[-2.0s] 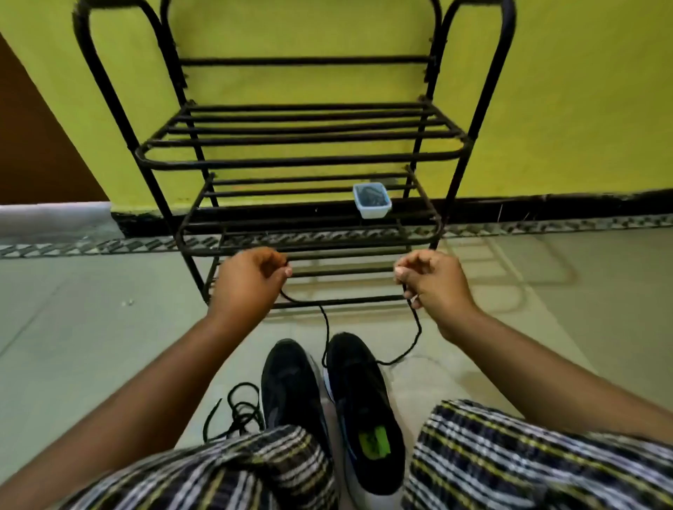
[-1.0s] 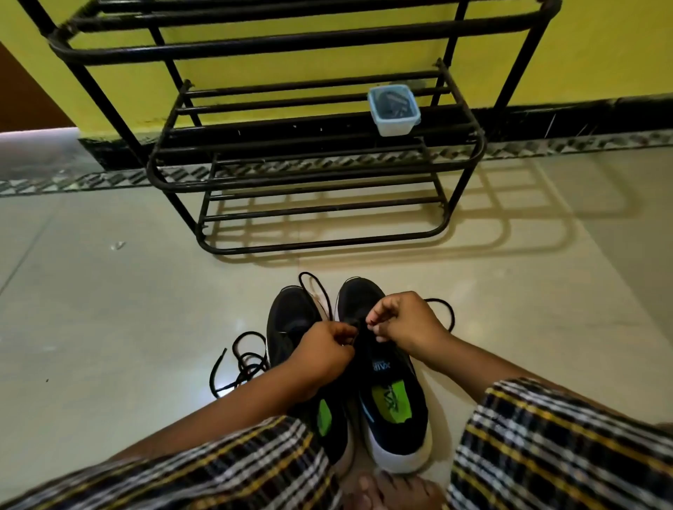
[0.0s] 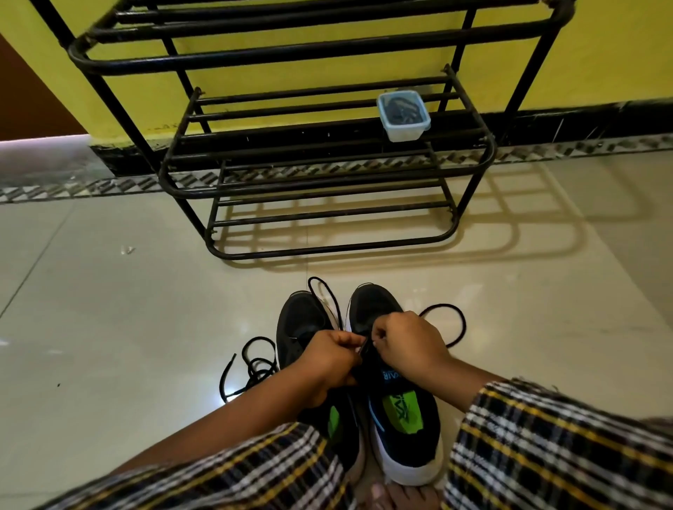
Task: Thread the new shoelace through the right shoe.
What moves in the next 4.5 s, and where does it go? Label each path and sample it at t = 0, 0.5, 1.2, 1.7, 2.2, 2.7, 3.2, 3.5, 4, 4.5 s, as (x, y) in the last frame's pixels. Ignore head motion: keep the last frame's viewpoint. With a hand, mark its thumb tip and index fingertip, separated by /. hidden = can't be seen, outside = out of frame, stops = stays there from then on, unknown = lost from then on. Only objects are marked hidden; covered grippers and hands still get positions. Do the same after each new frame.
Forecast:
black shoelace: (369, 336) (373, 336) (376, 326) (375, 325) (345, 331) (343, 330) (324, 287) (362, 312) (378, 282) (348, 271)
left hand: (358, 357)/(376, 341) (365, 337)/(369, 341) (345, 290)/(350, 305) (351, 285)/(365, 299) (327, 315)/(313, 320) (327, 323)/(315, 291) (357, 325)/(356, 321) (354, 287)/(363, 298) (360, 251)/(389, 236) (326, 280)/(330, 240)
right hand: (377, 331)/(373, 335) (379, 338)/(381, 336) (396, 365)/(415, 354) (406, 361)/(410, 353) (405, 358)/(409, 347) (407, 356)/(410, 344) (400, 366)/(410, 349) (391, 357)/(400, 319) (358, 316)/(358, 308) (421, 293)/(414, 301)

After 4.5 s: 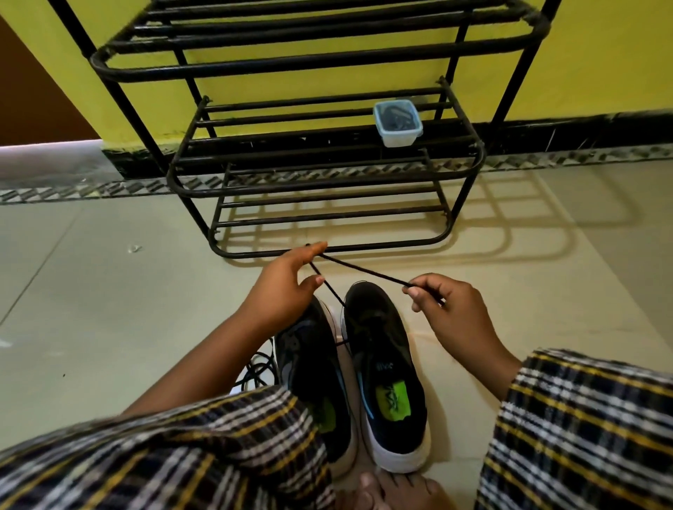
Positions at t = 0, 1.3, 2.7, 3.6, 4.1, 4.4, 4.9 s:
black shoelace: (342, 265) (379, 315) (365, 327) (369, 328) stops
left hand: (321, 274)/(325, 237) (376, 321)/(388, 310) (361, 325)/(363, 329) (369, 334)/(374, 338) (369, 330)/(372, 342) (369, 331)/(371, 338) (365, 332)/(365, 343)
right hand: (410, 286)/(403, 294) (383, 307)/(387, 316) (388, 348)/(405, 361) (383, 358)/(408, 368) (377, 361)/(401, 371) (372, 355)/(394, 365) (370, 332)/(375, 333)

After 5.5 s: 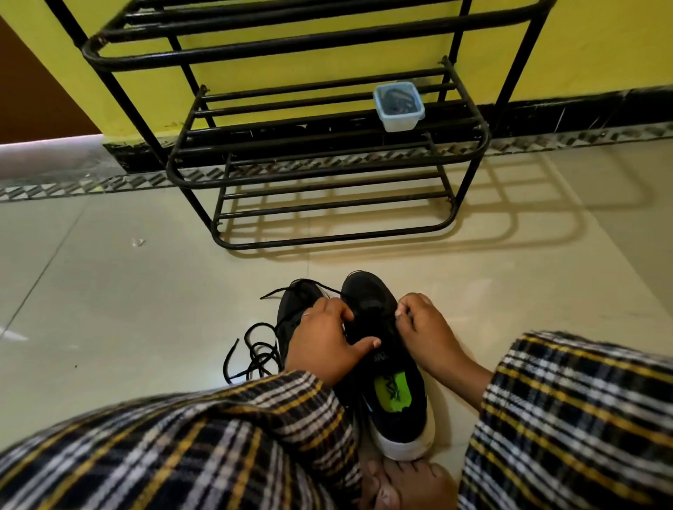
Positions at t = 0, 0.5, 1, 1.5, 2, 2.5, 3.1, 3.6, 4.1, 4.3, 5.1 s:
black shoelace: (381, 313) (402, 284) (390, 317) (392, 239) (394, 227) (425, 353) (408, 346) (406, 339) (365, 321) stops
left hand: (379, 337)/(350, 317) (384, 341)/(351, 331) (381, 340)/(356, 337) (384, 340)/(359, 340) (383, 339)/(363, 335) (371, 335)/(362, 325) (356, 340)/(365, 326) (354, 340)/(367, 326) (356, 341)/(365, 334) (356, 343)/(367, 335) (357, 327)/(359, 332)
right hand: (398, 312)/(398, 314) (437, 232)/(428, 242) (397, 319)/(401, 332) (413, 199)/(392, 202) (426, 199)/(398, 183) (454, 287)/(426, 276) (400, 311)/(388, 314) (402, 303)/(388, 302) (371, 325)/(360, 309) (370, 328)/(361, 312) (367, 334)/(367, 324)

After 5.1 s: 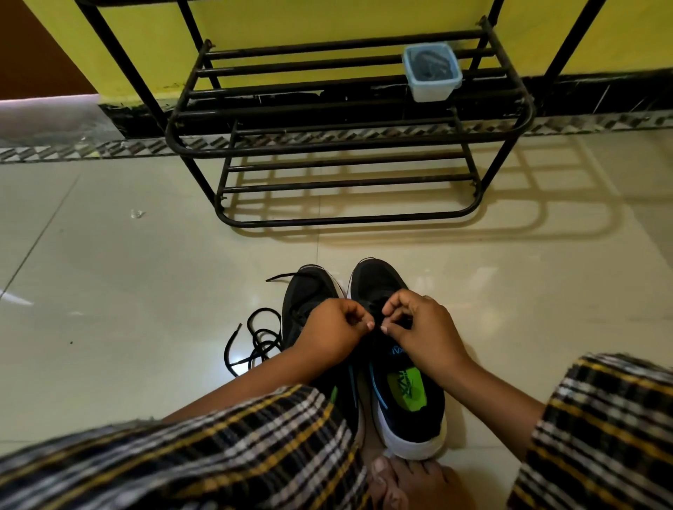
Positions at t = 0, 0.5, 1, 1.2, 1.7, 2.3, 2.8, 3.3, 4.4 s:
black shoelace: (377, 318) (386, 315) (383, 316) (368, 312) (350, 326) (351, 321) (369, 317) (361, 305) (375, 313)
left hand: (371, 320)/(372, 325) (344, 274)/(352, 289) (356, 331)/(355, 323) (353, 277)/(368, 292) (297, 290)/(306, 306) (292, 304)/(270, 305) (355, 328)/(355, 314) (348, 266)/(353, 290) (311, 280)/(320, 287)
right hand: (381, 328)/(384, 318) (368, 416)/(381, 405) (369, 410)/(384, 403) (370, 409)/(384, 407) (371, 412)/(382, 402) (374, 418)/(383, 403) (372, 418)/(379, 401) (372, 396)/(383, 385) (446, 326)/(443, 331)

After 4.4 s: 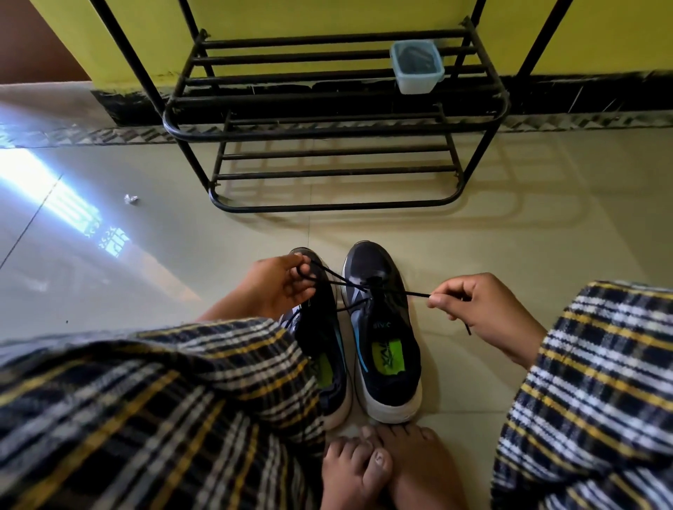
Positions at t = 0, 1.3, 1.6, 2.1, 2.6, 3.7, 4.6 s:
black shoelace: (363, 287) (382, 279) (359, 291) (369, 289) (380, 298) (383, 300) (385, 291)
left hand: (303, 257)/(312, 263) (375, 286)/(380, 286) (350, 272)/(355, 282) (364, 288)/(366, 290) (379, 295)/(380, 299) (381, 295)/(378, 313) (369, 308)/(348, 264)
right hand: (427, 298)/(425, 303) (389, 270)/(389, 275) (390, 302)/(416, 315) (390, 312)/(416, 323) (388, 322)/(410, 331) (378, 326)/(400, 329) (392, 288)/(394, 292)

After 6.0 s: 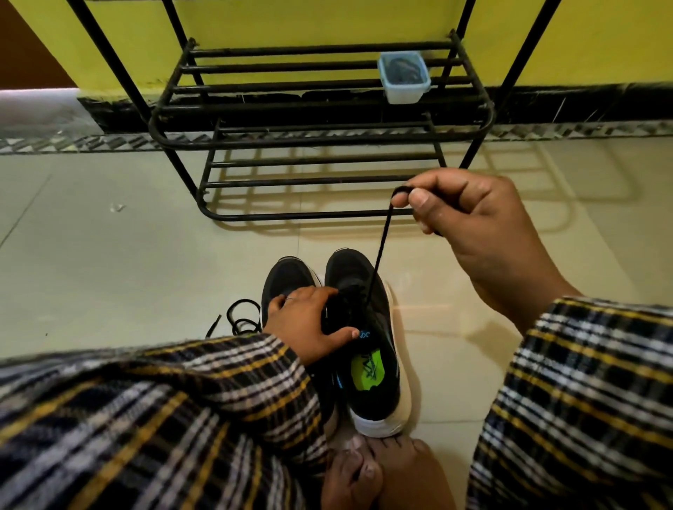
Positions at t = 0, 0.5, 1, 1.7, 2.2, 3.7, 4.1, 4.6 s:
black shoelace: (383, 242) (391, 261) (389, 311) (357, 312) (353, 314) (340, 309) (320, 308) (323, 309)
left hand: (356, 324)/(339, 284) (355, 321)/(344, 308) (345, 323)/(347, 310) (344, 323)/(347, 318) (345, 324)/(348, 318) (330, 307)/(333, 312) (300, 255)/(308, 279) (276, 310)/(259, 306)
right hand: (410, 190)/(396, 192) (432, 256)/(418, 229) (396, 283)/(391, 290) (363, 310)/(362, 312) (357, 312)/(357, 315) (344, 405)/(347, 402) (349, 401)/(357, 394) (346, 393)/(344, 396)

